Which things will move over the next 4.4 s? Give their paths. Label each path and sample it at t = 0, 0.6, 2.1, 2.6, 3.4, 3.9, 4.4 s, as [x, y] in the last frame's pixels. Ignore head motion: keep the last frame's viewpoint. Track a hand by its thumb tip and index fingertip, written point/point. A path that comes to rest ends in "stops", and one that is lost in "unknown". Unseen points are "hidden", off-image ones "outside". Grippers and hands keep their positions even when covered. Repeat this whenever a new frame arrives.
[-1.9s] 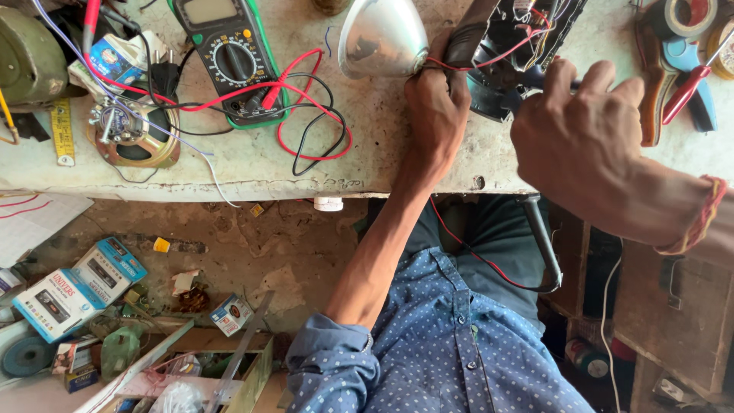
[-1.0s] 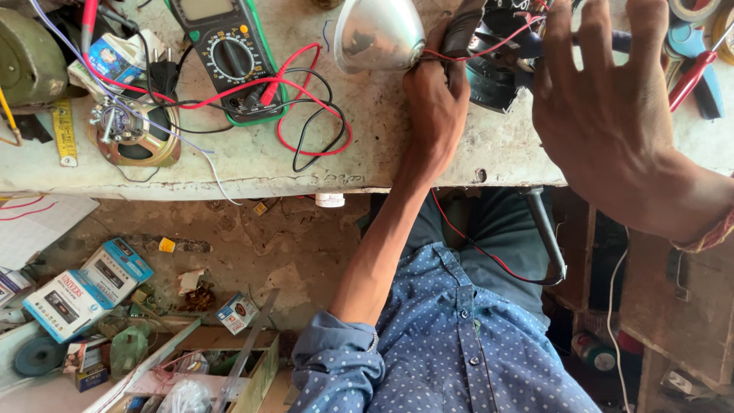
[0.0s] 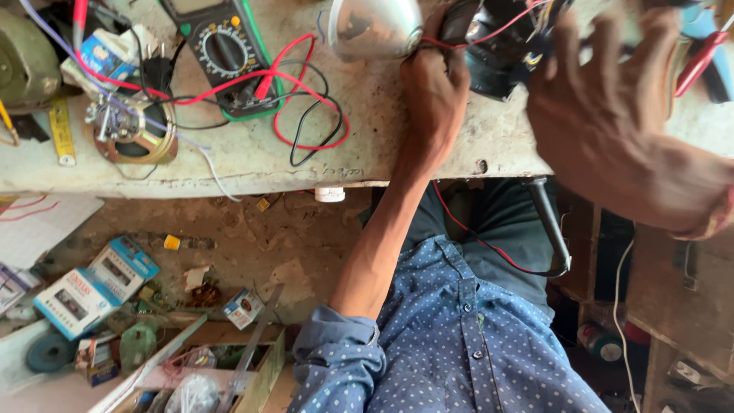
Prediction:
blue-handled pliers: [544, 48] [545, 27] [538, 41] [534, 27] [527, 60] [542, 38] [537, 47]
right hand: [555, 110]/[573, 76] [577, 77]/[594, 32] [565, 102]/[585, 58] [573, 83]/[589, 52] [544, 120]/[562, 92] [586, 88]/[599, 46] [580, 79]/[602, 59]

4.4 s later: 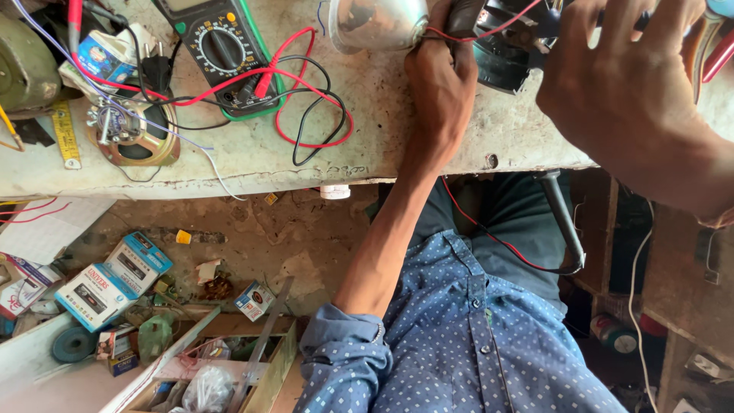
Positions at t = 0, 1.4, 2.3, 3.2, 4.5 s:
open black flashlight housing: [514, 24] [518, 14] [518, 14] [524, 1] outside
blue-handled pliers: [550, 32] [552, 29] [563, 14] [560, 27] [563, 21]
right hand: [598, 66]/[622, 43] [607, 64]/[639, 47] [603, 61]/[622, 33] [577, 89]/[604, 76] [602, 68]/[624, 36]

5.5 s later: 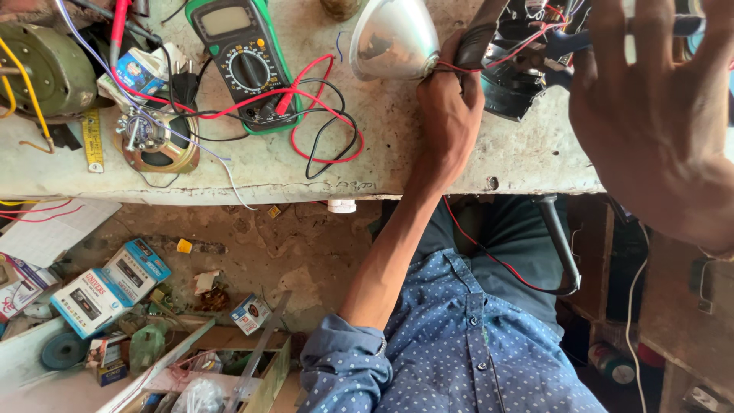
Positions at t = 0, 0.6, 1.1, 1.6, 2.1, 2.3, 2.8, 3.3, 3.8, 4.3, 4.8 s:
open black flashlight housing: [525, 39] [525, 39] [523, 38] [521, 36] [514, 42] [512, 42] [512, 47] [526, 50] [523, 47] [539, 28] [541, 27]
blue-handled pliers: [562, 48] [555, 62] [554, 66] [552, 53] [540, 44] [539, 43] [537, 49] [555, 75] [566, 83] [561, 76] [561, 77]
right hand: [617, 88]/[629, 56] [597, 91]/[628, 64] [564, 114]/[589, 96] [590, 100]/[618, 68] [587, 88]/[591, 31] [588, 91]/[587, 32] [594, 83]/[611, 42] [608, 104]/[620, 105] [599, 124]/[594, 95] [552, 121]/[591, 87] [561, 115]/[598, 89]

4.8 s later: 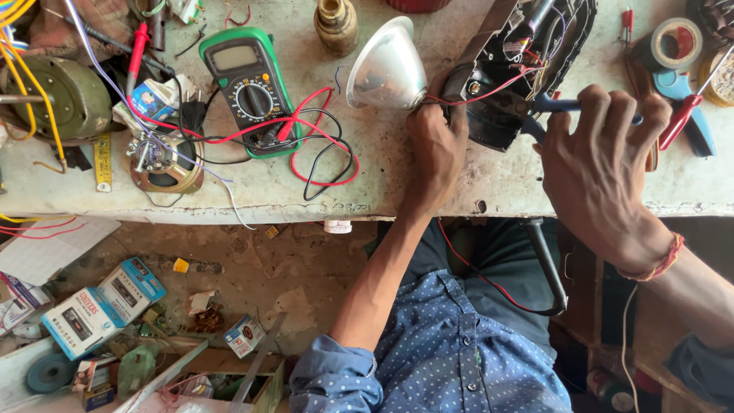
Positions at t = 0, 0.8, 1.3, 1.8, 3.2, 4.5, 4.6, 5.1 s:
open black flashlight housing: [522, 65] [519, 73] [516, 73] [513, 78] [511, 84] [503, 82] stops
blue-handled pliers: [541, 110] [532, 123] [515, 137] [541, 114] [518, 134] [542, 94] [542, 94] [532, 103]
right hand: [542, 144]/[575, 121] [558, 144]/[576, 138] [511, 174]/[545, 148] [577, 136]/[579, 86] [524, 163]/[549, 140] [590, 99]/[581, 51] [589, 98]/[583, 54] [575, 107]/[595, 106]

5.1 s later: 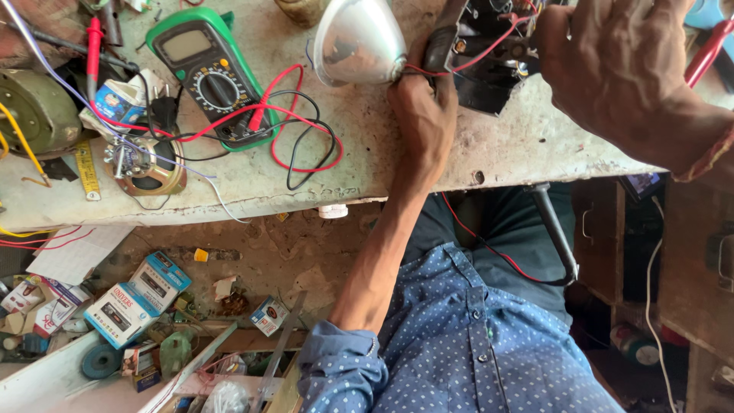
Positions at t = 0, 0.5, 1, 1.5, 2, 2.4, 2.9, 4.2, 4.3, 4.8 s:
open black flashlight housing: [495, 38] [505, 22] [503, 0] [500, 16] [491, 37] stops
blue-handled pliers: [532, 53] [519, 88] [558, 98] [581, 44] [583, 43] [580, 46] [588, 47] [604, 48] stops
silver cone reflector: [359, 44] [359, 35] [352, 37] [341, 37] [338, 66] [329, 70] [336, 61] [350, 77] stops
left hand: [443, 65]/[438, 34] [443, 54]/[437, 30] [441, 55]/[435, 58] [438, 67]/[429, 57] [425, 102]/[409, 96] [414, 101]/[400, 120] [417, 85]/[405, 99] [424, 130]/[416, 119] [434, 118]/[423, 102] [441, 84]/[435, 66]
right hand: [583, 51]/[606, 47] [541, 99]/[558, 65] [536, 127]/[587, 73] [543, 85]/[631, 39] [565, 94]/[615, 53] [560, 98]/[609, 60] [569, 101]/[615, 62] [572, 104]/[580, 86] stops

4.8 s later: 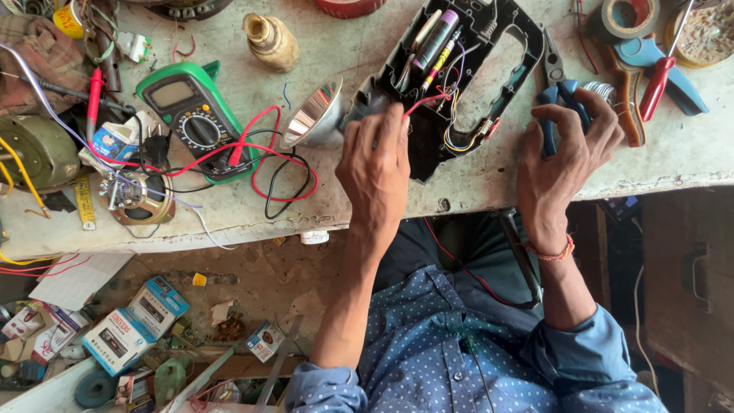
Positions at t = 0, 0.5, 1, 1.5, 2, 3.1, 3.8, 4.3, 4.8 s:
blue-handled pliers: [557, 86] [557, 85] [555, 85] [541, 86] [541, 86] [551, 86] [523, 120] [520, 124] [518, 126]
left hand: [407, 120]/[398, 105] [398, 124]/[399, 108] [392, 135]/[380, 112] [410, 123]/[407, 103] [441, 127]/[426, 87] [455, 149]/[443, 109] [445, 142]/[443, 133] [429, 120]/[425, 117] [435, 116]/[435, 93]
right hand: [536, 135]/[538, 120] [535, 133]/[536, 123] [532, 132]/[537, 122] [510, 136]/[521, 123] [513, 136]/[521, 122] [524, 124]/[534, 119] [498, 111]/[508, 100] [495, 115]/[505, 106] [494, 115]/[502, 109]

